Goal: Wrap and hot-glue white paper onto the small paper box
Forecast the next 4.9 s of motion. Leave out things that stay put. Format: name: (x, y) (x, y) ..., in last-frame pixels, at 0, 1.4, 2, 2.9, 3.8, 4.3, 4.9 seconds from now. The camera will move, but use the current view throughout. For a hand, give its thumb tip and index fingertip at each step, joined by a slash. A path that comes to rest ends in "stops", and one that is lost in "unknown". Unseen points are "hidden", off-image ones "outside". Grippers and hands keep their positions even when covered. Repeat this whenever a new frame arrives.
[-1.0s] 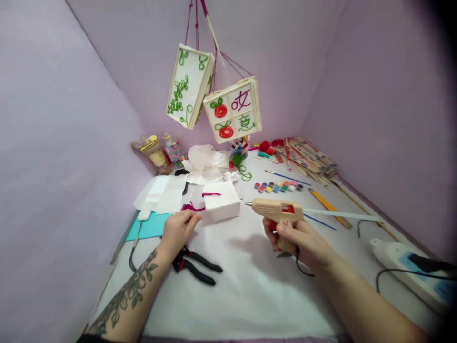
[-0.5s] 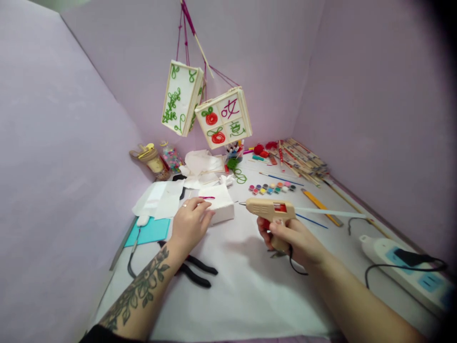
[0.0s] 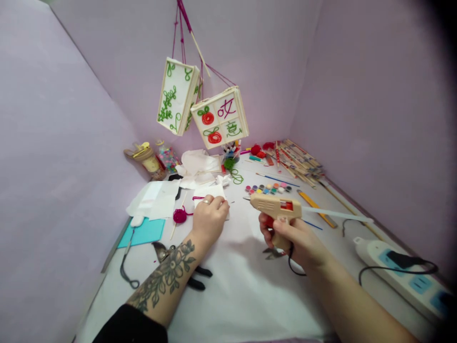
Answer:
beige hot glue gun: (280, 210) (272, 211) (271, 209) (271, 208) (271, 210) (273, 211) (243, 230)
small white paper-covered box: (212, 197) (204, 205) (206, 203) (213, 206) (216, 203) (215, 215) (218, 217)
left hand: (226, 206)/(226, 208) (185, 209)/(185, 199) (190, 187)/(191, 187) (199, 192)/(197, 195) (238, 223)/(235, 217) (206, 205)/(203, 203) (201, 206)/(198, 204)
right hand: (271, 222)/(261, 223) (263, 222)/(259, 223) (263, 221)/(257, 222) (262, 219)/(257, 220) (262, 222)/(256, 222) (263, 223)/(258, 222) (235, 243)/(239, 247)

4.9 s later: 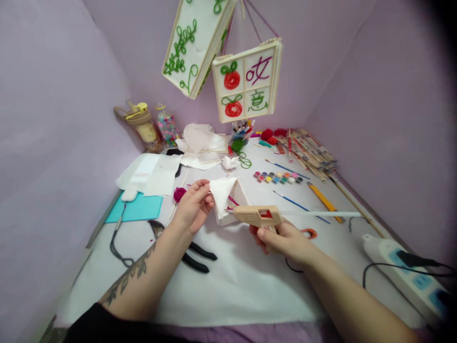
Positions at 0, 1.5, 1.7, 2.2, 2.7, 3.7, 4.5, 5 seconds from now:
beige hot glue gun: (260, 216) (256, 215) (258, 214) (259, 212) (264, 209) (273, 203) (288, 194) (283, 195)
small white paper-covered box: (228, 200) (226, 199) (225, 198) (224, 197) (222, 197) stops
left hand: (213, 186)/(207, 183) (207, 186)/(203, 184) (206, 185)/(202, 184) (203, 185)/(200, 184) (202, 185)/(197, 184) (199, 186)/(196, 184) (194, 183)/(192, 178) (186, 204)/(210, 184)
right hand: (253, 231)/(251, 234) (248, 226)/(252, 236) (250, 225)/(254, 234) (252, 223)/(256, 233) (255, 220)/(260, 229) (263, 213)/(266, 221) (286, 198)/(284, 206) (280, 199)/(280, 195)

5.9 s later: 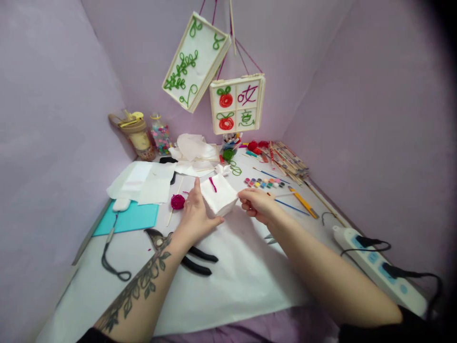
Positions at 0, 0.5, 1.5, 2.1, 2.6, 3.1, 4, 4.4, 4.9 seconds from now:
right hand: (236, 197)/(244, 197) (239, 200)/(244, 201) (232, 199)/(239, 202) (232, 199)/(238, 202) (232, 202)/(236, 205) (229, 204)/(235, 206) (225, 208)/(233, 212) (223, 210)/(231, 215) (221, 213)/(230, 216)

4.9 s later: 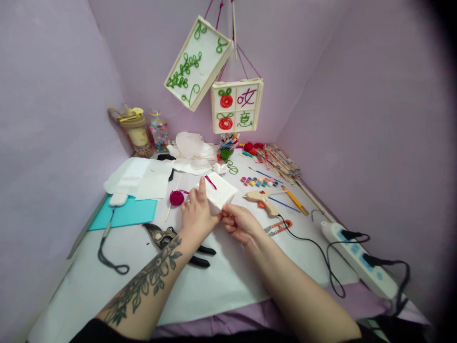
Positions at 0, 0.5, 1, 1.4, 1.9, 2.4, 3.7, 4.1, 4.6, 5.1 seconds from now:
left hand: (218, 211)/(200, 179) (220, 212)/(200, 179) (217, 210)/(200, 179) (214, 209)/(200, 179) (216, 215)/(201, 180) (226, 202)/(193, 176) (221, 202)/(189, 177) (221, 203)/(189, 177) (216, 201)/(185, 174) (212, 200)/(212, 200)
right hand: (220, 207)/(228, 211) (227, 210)/(226, 208) (223, 211)/(214, 210) (220, 209)/(214, 200) (225, 217)/(218, 218) (224, 195)/(230, 180) (231, 193)/(237, 179) (231, 186)/(235, 184) (233, 193)/(234, 190) (229, 195)/(226, 195)

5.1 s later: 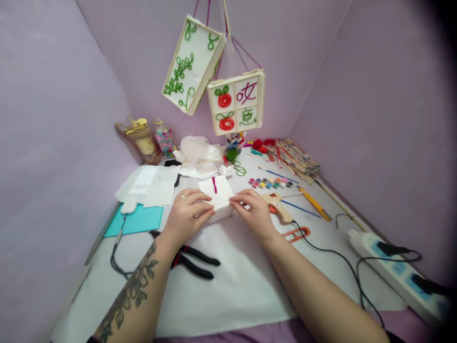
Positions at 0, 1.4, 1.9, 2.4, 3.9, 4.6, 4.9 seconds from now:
beige hot glue gun: (275, 204) (275, 204) (275, 204) (272, 201) (261, 199) stops
small white paper-covered box: (216, 198) (216, 199) (215, 200) (209, 192) (216, 196) stops
right hand: (232, 202)/(229, 202) (240, 203)/(237, 207) (239, 208)/(237, 210) (275, 206)/(285, 212) (252, 213)/(252, 212) (252, 212)/(255, 215) (251, 213)/(255, 215)

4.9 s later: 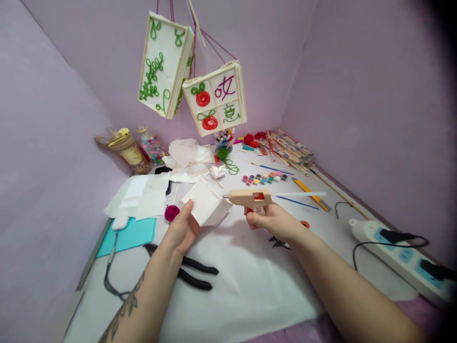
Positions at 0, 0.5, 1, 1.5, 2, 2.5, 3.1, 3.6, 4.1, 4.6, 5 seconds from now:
small white paper-covered box: (207, 201) (206, 202) (194, 196) (208, 203) (216, 206) (215, 207) (213, 208) (215, 210) (216, 206) (221, 212) (226, 213)
left hand: (195, 200)/(198, 192) (195, 199)/(198, 192) (184, 195)/(188, 187) (198, 202)/(190, 192) (206, 206)/(189, 195) (205, 204)/(193, 196) (205, 204)/(194, 196) (206, 205)/(197, 197) (202, 203)/(205, 196) (210, 205)/(216, 199) (212, 205)/(218, 199)
right hand: (243, 217)/(248, 218) (242, 220)/(249, 220) (251, 202)/(258, 209) (254, 200)/(251, 197) (247, 206)/(244, 210) (245, 211)/(241, 215) (250, 215)/(238, 212) (246, 219)/(236, 212) (252, 205)/(248, 206) (242, 211)/(240, 212) (250, 210)/(248, 207)

